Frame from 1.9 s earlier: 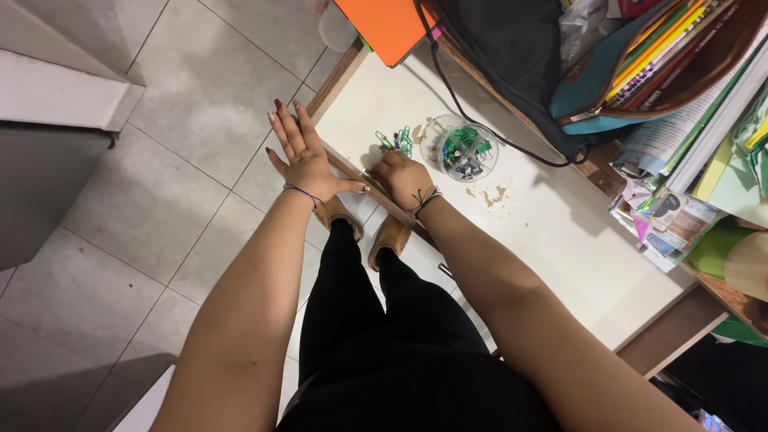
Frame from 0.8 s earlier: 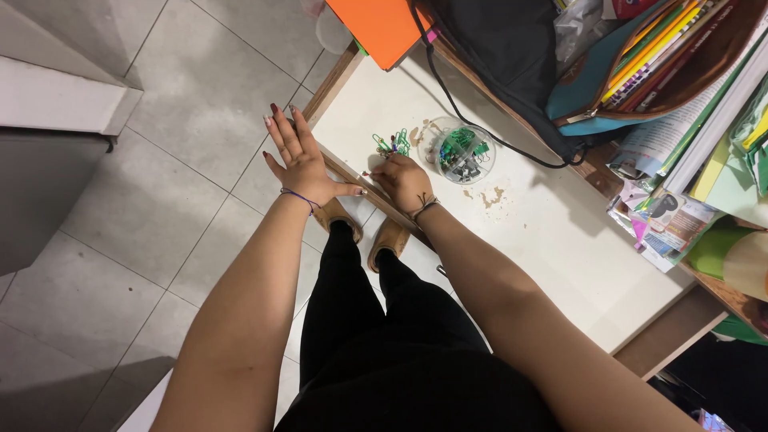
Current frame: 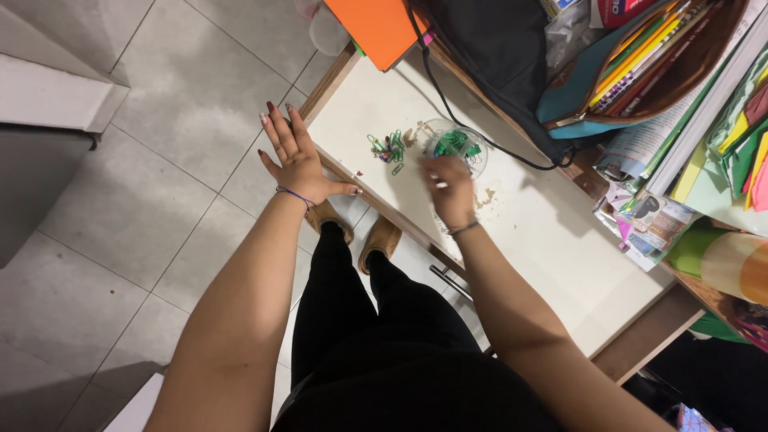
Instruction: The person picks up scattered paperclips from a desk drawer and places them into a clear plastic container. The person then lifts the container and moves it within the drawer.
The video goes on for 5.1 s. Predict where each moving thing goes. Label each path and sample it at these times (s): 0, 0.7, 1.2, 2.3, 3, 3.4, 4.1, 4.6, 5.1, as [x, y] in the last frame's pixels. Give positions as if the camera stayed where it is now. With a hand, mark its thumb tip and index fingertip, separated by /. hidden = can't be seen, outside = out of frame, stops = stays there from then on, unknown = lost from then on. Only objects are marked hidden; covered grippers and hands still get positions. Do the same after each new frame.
round clear plastic container: [458, 151] [458, 151] [458, 151] [458, 151] [441, 153] stops
left hand: [358, 193]/[289, 111] [359, 192]/[288, 110] [358, 193]/[288, 112] [357, 194]/[287, 112] [357, 193]/[288, 110] [358, 192]/[289, 110] [358, 192]/[289, 112] [359, 195]/[290, 113] [360, 162]/[361, 150]
right hand: [422, 169]/[419, 159] [357, 178]/[361, 174] [449, 157]/[451, 152] [397, 180]/[399, 175] [427, 185]/[436, 160] [376, 184]/[381, 168] [387, 172]/[389, 168] [473, 150]/[486, 127] [501, 153]/[509, 98]

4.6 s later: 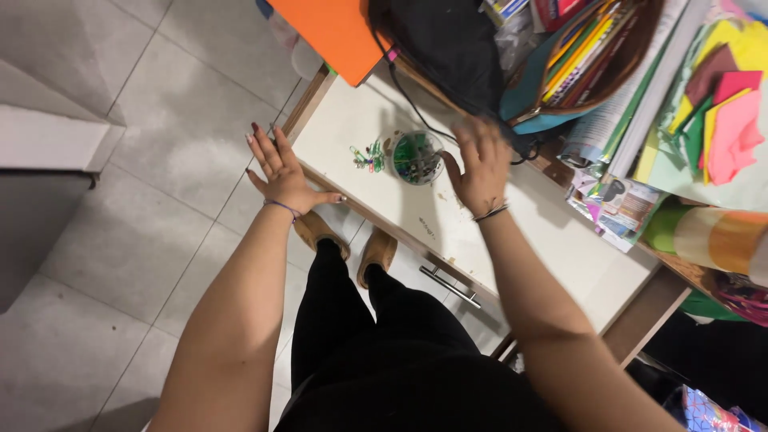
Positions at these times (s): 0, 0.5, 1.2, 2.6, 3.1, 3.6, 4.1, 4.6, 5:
left hand: [343, 200]/[273, 129] [343, 172]/[344, 160] [354, 167]/[352, 170] [333, 174]/[346, 170] [397, 174]/[399, 172] [344, 159]/[349, 151] [354, 152]/[354, 156] [405, 171]/[410, 171] [360, 155]/[359, 149]
right hand: [444, 149]/[452, 126] [472, 151]/[472, 100] [479, 149]/[476, 97] [476, 147]/[478, 98] [477, 148]/[476, 100] [476, 143]/[477, 97] [475, 142]/[477, 97] [472, 138]/[476, 98] [475, 132]/[477, 97]

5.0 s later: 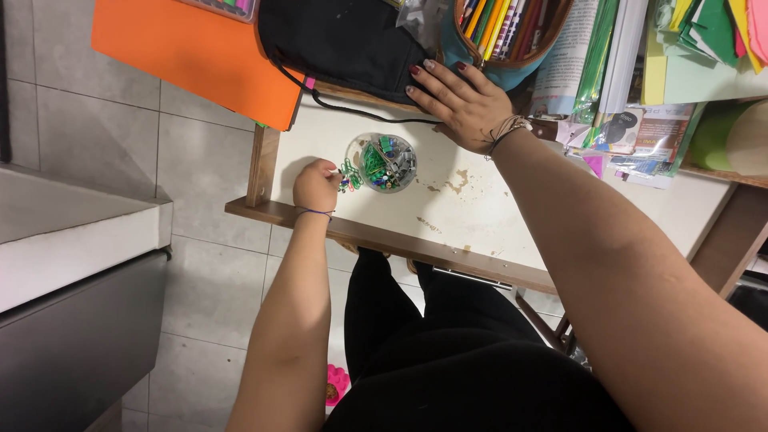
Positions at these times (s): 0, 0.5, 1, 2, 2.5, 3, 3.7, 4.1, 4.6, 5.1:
left hand: [338, 175]/[335, 169] [346, 176]/[346, 173] [329, 177]/[333, 169] [340, 179]/[344, 171] [337, 166]/[338, 157] [398, 181]/[394, 169] [347, 186]/[340, 182] [348, 179]/[349, 174] [347, 178]/[351, 170] [328, 194]/[339, 189]

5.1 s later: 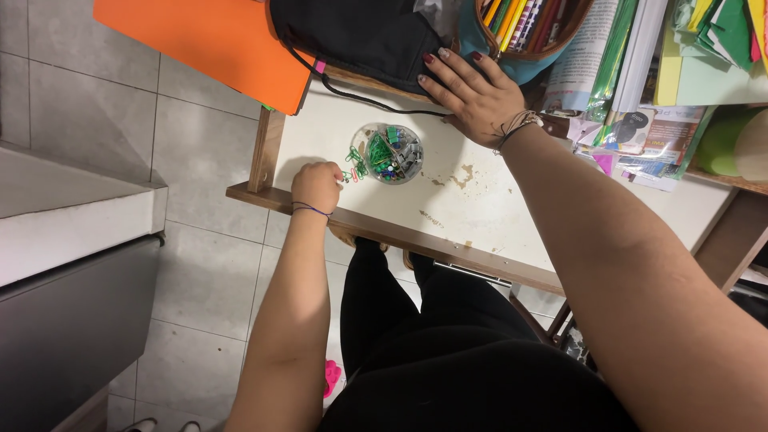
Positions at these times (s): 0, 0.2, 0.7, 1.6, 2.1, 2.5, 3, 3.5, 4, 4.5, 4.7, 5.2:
left hand: [330, 184]/[341, 180] [325, 185]/[337, 183] [332, 179]/[342, 184] [336, 186]/[348, 186] [382, 177]/[388, 175] [367, 180]/[363, 159] [345, 173]/[355, 163] [358, 179]/[355, 168] [360, 173]/[355, 170] [348, 163]/[349, 166] [347, 164]/[348, 170] [341, 154]/[340, 159]

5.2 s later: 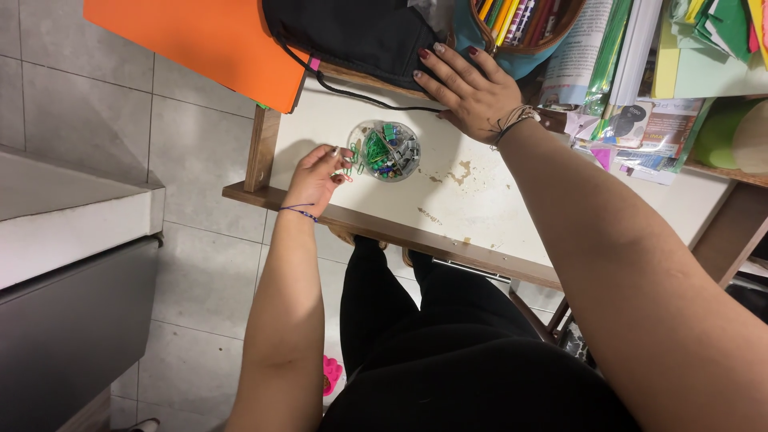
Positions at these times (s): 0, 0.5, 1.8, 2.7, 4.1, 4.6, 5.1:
round clear plastic container: [391, 150] [391, 150] [391, 150] [391, 150] [395, 152] [419, 164] [419, 164]
left hand: [338, 152]/[337, 157] [402, 164]/[398, 162] [345, 153]/[345, 155] [344, 169]/[349, 164] [373, 161]/[368, 137] [376, 129]/[375, 115] [379, 123]/[385, 121]

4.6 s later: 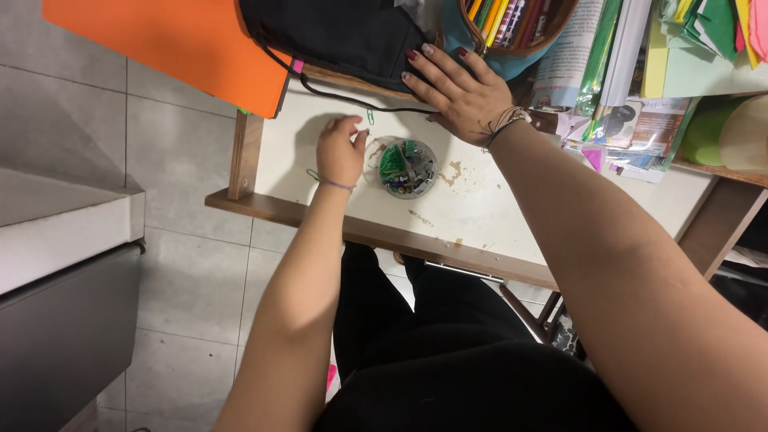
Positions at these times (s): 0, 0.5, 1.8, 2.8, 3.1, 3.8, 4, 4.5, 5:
left hand: [363, 131]/[361, 118] [365, 125]/[372, 123] [336, 162]/[340, 159] [343, 167]/[347, 168] [382, 161]/[384, 157] [342, 156]/[332, 152] [341, 156]/[335, 155] [365, 156]/[365, 150] [343, 151]/[342, 143]

